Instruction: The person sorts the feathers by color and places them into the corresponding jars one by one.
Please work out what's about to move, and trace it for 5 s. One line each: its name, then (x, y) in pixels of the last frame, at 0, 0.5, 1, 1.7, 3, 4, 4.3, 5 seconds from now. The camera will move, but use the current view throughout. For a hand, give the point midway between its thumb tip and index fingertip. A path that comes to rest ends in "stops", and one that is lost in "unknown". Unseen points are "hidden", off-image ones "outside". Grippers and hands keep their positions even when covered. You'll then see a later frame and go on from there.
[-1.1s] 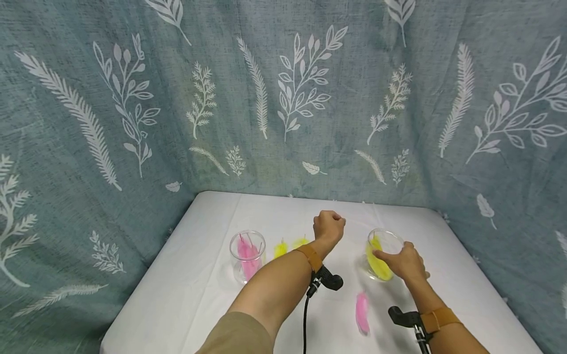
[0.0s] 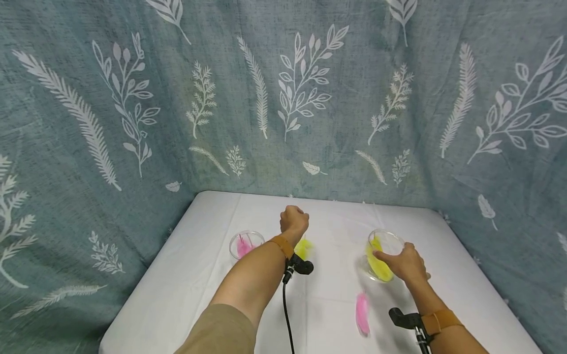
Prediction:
left hand: (312, 214) (305, 234) (305, 241) (304, 243) (303, 239) (308, 245) (307, 250) (308, 237)

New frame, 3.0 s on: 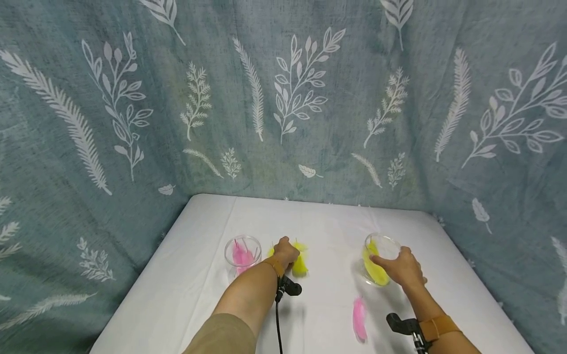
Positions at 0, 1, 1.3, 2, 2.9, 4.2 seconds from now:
yellow feather: (299, 262) (300, 262) (304, 267) (304, 255) (341, 222) (385, 239)
left hand: (299, 242) (305, 249) (304, 253) (305, 241) (343, 219) (386, 238)

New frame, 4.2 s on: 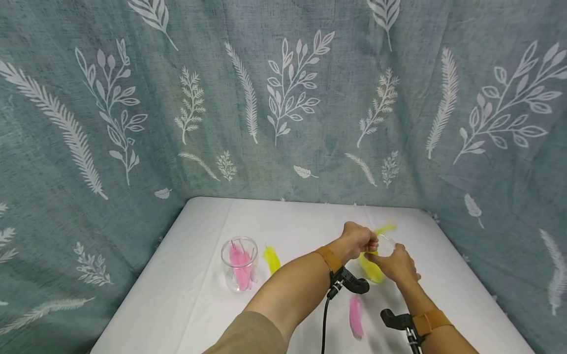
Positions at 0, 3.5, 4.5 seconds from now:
yellow feather: (272, 260) hidden (317, 235)

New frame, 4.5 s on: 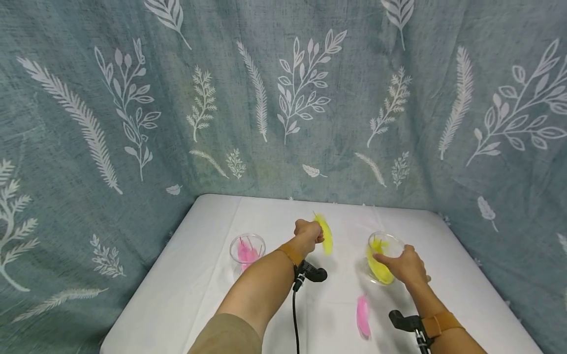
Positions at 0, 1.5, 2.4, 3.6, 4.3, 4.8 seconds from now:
yellow feather: (325, 234) (385, 230) (383, 243) hidden hidden hidden
left hand: (324, 226) (380, 228) (380, 242) (341, 221) (255, 213) (260, 238)

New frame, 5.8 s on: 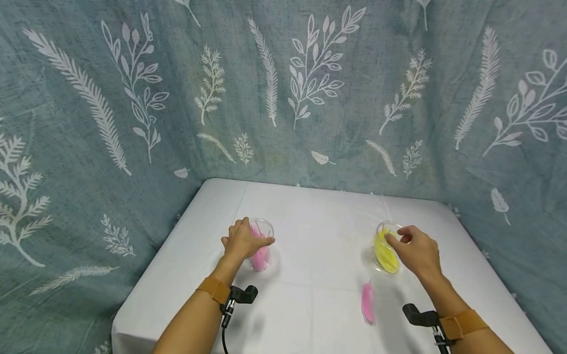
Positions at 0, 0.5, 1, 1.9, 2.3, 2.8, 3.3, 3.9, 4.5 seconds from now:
pink feather: (367, 302) (367, 302) (367, 302) (358, 292) (344, 254) (312, 213) (279, 211) (261, 232) hidden
right hand: (395, 233) (375, 266) (372, 276) (372, 268) (360, 233) (333, 197) (297, 193) (271, 216) (265, 228)

